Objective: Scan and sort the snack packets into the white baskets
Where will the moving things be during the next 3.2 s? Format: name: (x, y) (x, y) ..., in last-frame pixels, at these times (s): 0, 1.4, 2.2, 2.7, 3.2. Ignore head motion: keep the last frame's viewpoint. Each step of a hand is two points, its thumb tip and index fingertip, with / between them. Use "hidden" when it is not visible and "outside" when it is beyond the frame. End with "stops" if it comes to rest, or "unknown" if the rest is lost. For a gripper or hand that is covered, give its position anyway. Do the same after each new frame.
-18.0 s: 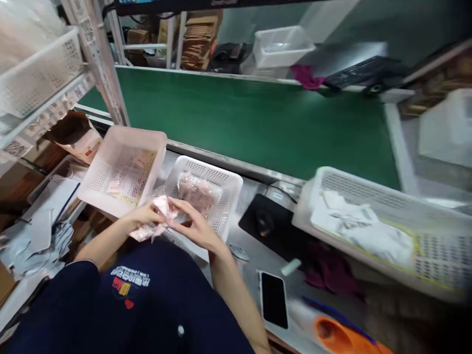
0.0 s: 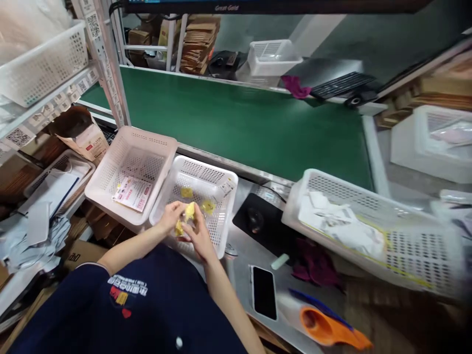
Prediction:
yellow snack packet: (189, 211) (149, 191) (135, 205) (127, 214) (190, 209)
bunch of yellow snack packets: hidden (130, 196) (124, 192) (112, 166) (141, 169)
left hand: (189, 204)/(188, 207) (127, 198)/(129, 187) (121, 201)/(125, 193) (114, 164)/(113, 165) (150, 173)/(148, 171)
right hand: (184, 219)/(196, 201) (152, 195)/(153, 185) unknown

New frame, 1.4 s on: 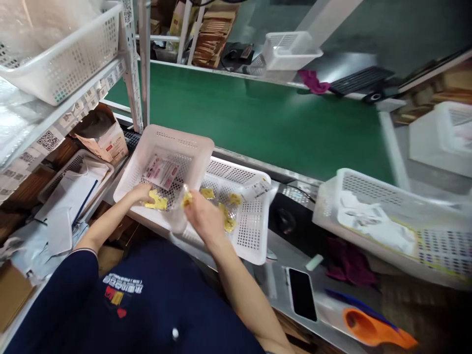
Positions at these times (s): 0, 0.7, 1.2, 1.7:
yellow snack packet: (187, 198) (169, 212) (159, 221) (224, 213)
bunch of yellow snack packets: (156, 201) (153, 198) (141, 170) (191, 177)
left hand: (153, 203)/(152, 190) (152, 207)/(154, 198) (145, 168)/(140, 169) (207, 182)/(196, 178)

